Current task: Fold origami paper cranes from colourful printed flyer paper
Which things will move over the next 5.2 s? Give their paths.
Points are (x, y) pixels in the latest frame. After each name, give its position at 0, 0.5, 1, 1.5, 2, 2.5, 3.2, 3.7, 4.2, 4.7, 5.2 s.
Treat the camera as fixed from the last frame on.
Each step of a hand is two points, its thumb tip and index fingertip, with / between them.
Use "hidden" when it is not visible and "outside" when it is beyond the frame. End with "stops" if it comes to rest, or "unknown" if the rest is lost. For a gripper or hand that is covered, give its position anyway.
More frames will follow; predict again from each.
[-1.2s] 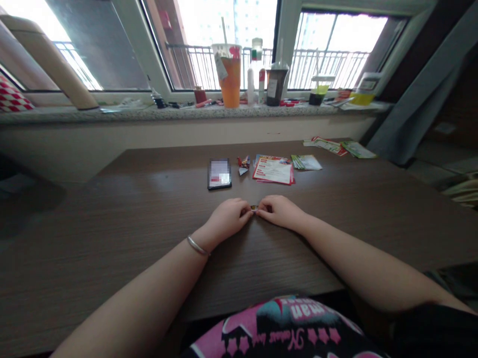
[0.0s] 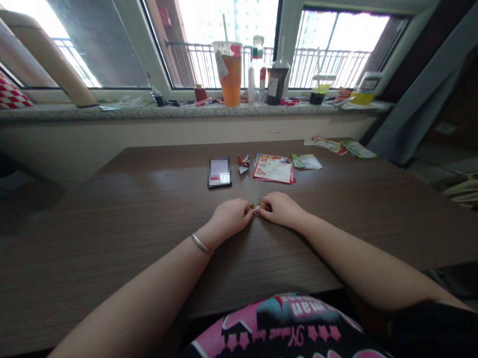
left hand: (254, 211)/(246, 216) (254, 211)/(247, 215) (251, 212)/(249, 212) (249, 214)/(249, 215) (249, 213)/(250, 215) (252, 217)/(257, 211) (251, 219)/(257, 212) (249, 217)/(251, 215) (244, 217)/(246, 217) (241, 215)/(243, 218) (246, 212)/(248, 211)

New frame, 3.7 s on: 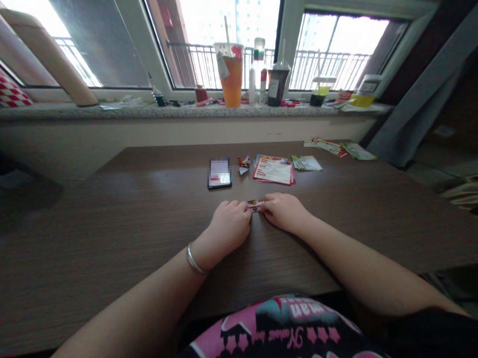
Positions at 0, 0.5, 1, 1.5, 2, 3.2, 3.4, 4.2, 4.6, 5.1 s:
colourful folded flyer paper: (255, 205) (255, 206) (254, 206) (254, 208) (257, 214) (253, 212) stops
right hand: (263, 210)/(263, 213) (264, 210)/(264, 213) (266, 211)/(262, 213) (265, 213)/(261, 215) (260, 219)/(260, 216) (255, 208)/(255, 211) stops

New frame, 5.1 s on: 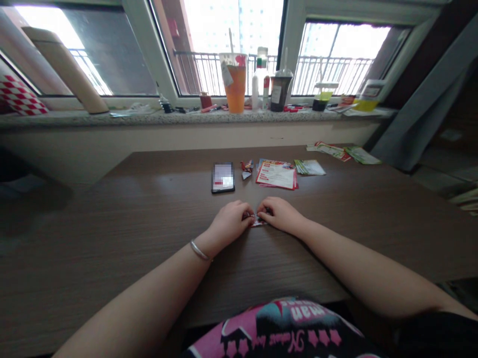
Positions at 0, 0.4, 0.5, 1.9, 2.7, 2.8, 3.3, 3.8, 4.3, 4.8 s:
right hand: (260, 215)/(260, 215) (260, 215)/(258, 215) (260, 215)/(258, 216) (264, 220)/(266, 221) (268, 218)/(267, 220) (270, 219)/(268, 220) (271, 217)/(271, 217) (266, 217)/(262, 213) (263, 216)/(261, 218) (265, 216)/(261, 217)

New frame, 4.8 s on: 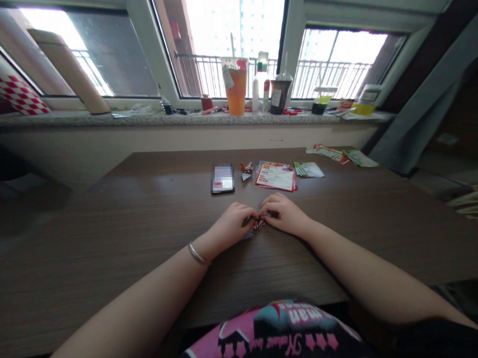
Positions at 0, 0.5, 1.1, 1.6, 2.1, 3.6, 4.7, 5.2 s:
right hand: (264, 216)/(260, 218) (266, 224)/(265, 224) (263, 224)/(263, 223) (267, 222)/(268, 226) (266, 216)/(265, 218) (269, 223)/(262, 222) stops

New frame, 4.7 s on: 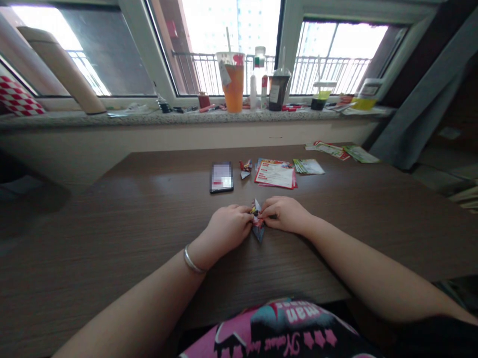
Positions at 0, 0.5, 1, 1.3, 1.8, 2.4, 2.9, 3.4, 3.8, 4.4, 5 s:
left hand: (252, 223)/(254, 223) (252, 221)/(252, 220) (251, 221)/(249, 220) (252, 221)/(247, 222) (253, 220)/(249, 222) (253, 217)/(249, 214) (254, 217)/(250, 215) (254, 218)/(251, 216) (255, 217)/(252, 215) (253, 220)/(256, 210) (255, 224)/(252, 216)
right hand: (263, 220)/(259, 220) (264, 221)/(260, 222) (262, 221)/(262, 219) (260, 222)/(262, 219) (259, 218)/(264, 220) (258, 217)/(259, 214) (258, 217)/(263, 209) (259, 215)/(260, 214) (258, 215)/(263, 211) (262, 214)/(261, 212) (259, 218)/(258, 217)

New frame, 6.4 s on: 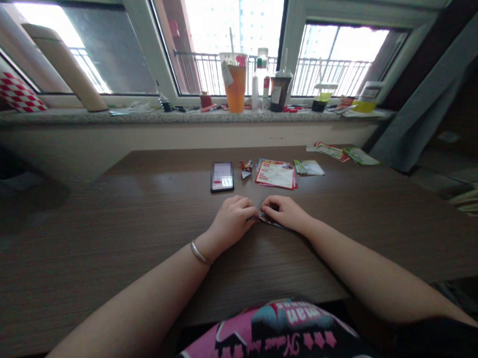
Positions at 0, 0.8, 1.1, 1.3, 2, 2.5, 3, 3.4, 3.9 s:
colourful folded flyer paper: (263, 218) (269, 225) (265, 223) (264, 222) (258, 221) (257, 218) (257, 214) stops
left hand: (256, 219)/(256, 218) (258, 225)/(262, 227) (255, 219)/(256, 222) (253, 216)/(254, 218) (250, 219)/(258, 219) (250, 218)/(256, 217) (250, 219)/(256, 217) (250, 219)/(253, 217) (250, 219)/(248, 220)
right hand: (263, 209)/(262, 213) (265, 216)/(262, 217) (264, 216)/(260, 216) (265, 217)/(262, 217) (267, 215)/(262, 214) (263, 218)/(261, 215) stops

